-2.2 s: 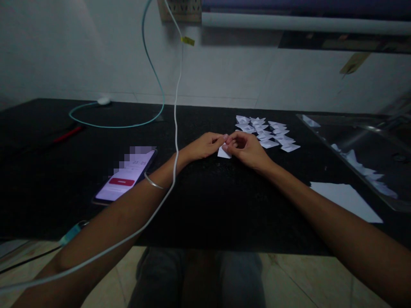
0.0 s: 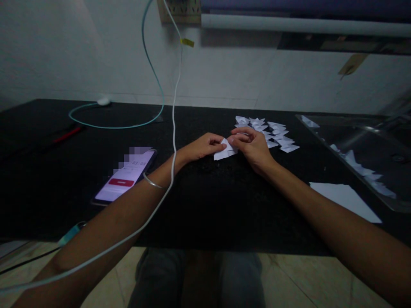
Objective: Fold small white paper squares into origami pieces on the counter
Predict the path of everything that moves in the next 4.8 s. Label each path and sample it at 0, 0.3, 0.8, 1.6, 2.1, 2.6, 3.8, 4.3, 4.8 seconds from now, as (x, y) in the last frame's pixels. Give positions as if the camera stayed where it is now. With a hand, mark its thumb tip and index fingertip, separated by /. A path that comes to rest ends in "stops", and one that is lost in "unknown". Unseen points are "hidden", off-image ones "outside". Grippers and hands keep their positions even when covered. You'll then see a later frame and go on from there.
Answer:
folded white origami paper: (225, 151) (224, 143) (227, 151) (222, 132) (223, 136) (223, 136) (220, 130) (225, 135) (226, 134)
left hand: (230, 147)/(224, 152) (230, 140)/(225, 146) (232, 146)/(219, 158) (227, 136)/(215, 150) (226, 141)/(217, 152) (226, 141)/(219, 151) (228, 129)/(220, 143) (229, 134)/(220, 146) (226, 130)/(221, 140)
right hand: (228, 140)/(230, 134) (228, 139)/(230, 139) (227, 141)/(230, 135) (229, 141)/(224, 131) (229, 142)/(228, 139) (228, 141)/(227, 143) (230, 142)/(221, 135) (222, 142)/(227, 151) (223, 144)/(228, 152)

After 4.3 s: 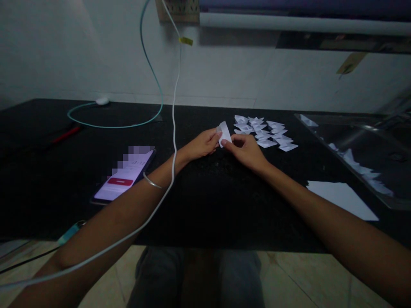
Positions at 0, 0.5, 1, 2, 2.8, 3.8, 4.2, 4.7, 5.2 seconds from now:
folded white origami paper: (224, 134) (225, 133) (226, 132) (227, 126) stops
left hand: (228, 133)/(219, 145) (225, 129)/(220, 140) (224, 127)/(221, 137) (223, 123)/(224, 130) (224, 125)/(223, 129) (224, 126)/(222, 130) (222, 126)/(220, 123) (229, 135)/(224, 139) (227, 130)/(229, 135)
right hand: (221, 141)/(226, 150) (222, 143)/(227, 151) (225, 140)/(229, 147) (232, 128)/(232, 128) (234, 126)/(232, 130) (234, 129)/(237, 130) stops

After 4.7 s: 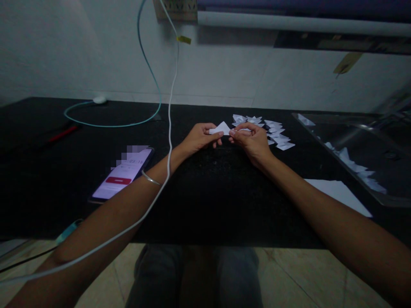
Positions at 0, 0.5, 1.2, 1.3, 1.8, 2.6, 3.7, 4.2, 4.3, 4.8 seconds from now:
left hand: (227, 134)/(222, 138) (225, 129)/(227, 134) (221, 130)/(219, 134) (221, 131)/(219, 134) (222, 136)/(219, 138) (224, 135)/(222, 135) (223, 126)/(217, 140) (229, 128)/(223, 138) (230, 126)/(226, 136) (219, 127)/(220, 126)
right hand: (229, 131)/(235, 131) (231, 131)/(237, 130) (229, 132)/(232, 130) (226, 137)/(230, 134) (225, 145)/(226, 136) (227, 140)/(235, 134) (229, 134)/(228, 135) (231, 134)/(233, 136) (232, 133)/(233, 136) (227, 134)/(225, 133)

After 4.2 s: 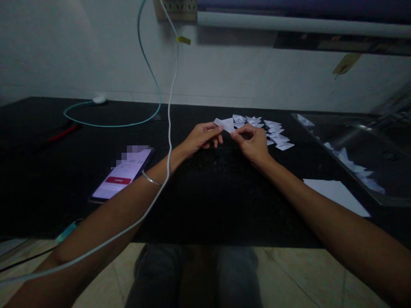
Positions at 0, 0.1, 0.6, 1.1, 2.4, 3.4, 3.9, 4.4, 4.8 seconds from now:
folded white origami paper: (226, 125) (227, 124) (216, 125) (214, 131) (223, 141) (221, 138) (222, 141) (229, 133) (230, 131)
left hand: (228, 128)/(223, 138) (230, 127)/(225, 136) (219, 127)/(220, 126) (221, 120)/(216, 138) (227, 136)/(224, 147) (223, 134)/(219, 143) (226, 137)/(222, 146) (217, 120)/(213, 134) (223, 126)/(217, 142)
right hand: (231, 134)/(232, 136) (232, 133)/(233, 136) (227, 134)/(225, 133) (227, 133)/(225, 134) (226, 135)/(228, 138) (229, 134)/(230, 135) (227, 135)/(227, 137) (237, 127)/(238, 131) (237, 125)/(239, 130)

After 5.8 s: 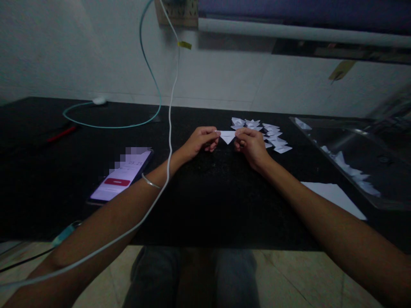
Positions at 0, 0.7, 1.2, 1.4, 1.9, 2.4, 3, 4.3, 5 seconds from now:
folded white origami paper: (227, 136) (225, 141) (226, 145) (226, 144) (222, 144) (226, 143) (225, 146) (222, 142) (223, 142)
left hand: (224, 131)/(216, 142) (228, 135)/(223, 151) (230, 143)/(230, 152) (229, 141)/(229, 148) (228, 127)/(226, 148) (230, 131)/(226, 146) (232, 136)/(226, 146) (223, 145)/(224, 147) (225, 136)/(225, 145)
right hand: (234, 134)/(237, 136) (228, 131)/(232, 136) (226, 134)/(229, 133) (225, 138)/(229, 132) (221, 142)/(219, 138) (225, 147)/(221, 139) (228, 144)/(225, 141) (227, 142)/(226, 134) (225, 146)/(225, 135)

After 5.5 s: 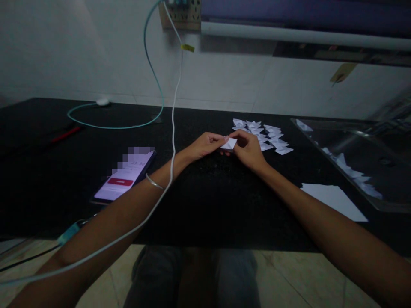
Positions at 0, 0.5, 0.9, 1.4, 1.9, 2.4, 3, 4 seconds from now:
folded white origami paper: (229, 144) (225, 141) (223, 138) (224, 141) (221, 144) (221, 136) (227, 131) (226, 136)
left hand: (231, 140)/(230, 149) (229, 136)/(223, 148) (231, 141)/(224, 153) (229, 135)/(221, 150) (229, 134)/(223, 148) (222, 128)/(223, 133) (225, 133)/(223, 131) (226, 137)/(227, 137)
right hand: (226, 143)/(227, 142) (226, 138)/(228, 142) (225, 139)/(227, 141) (225, 141)/(227, 145) (224, 142)/(223, 145) (226, 140)/(226, 137) (231, 134)/(230, 132) (229, 134)/(227, 136)

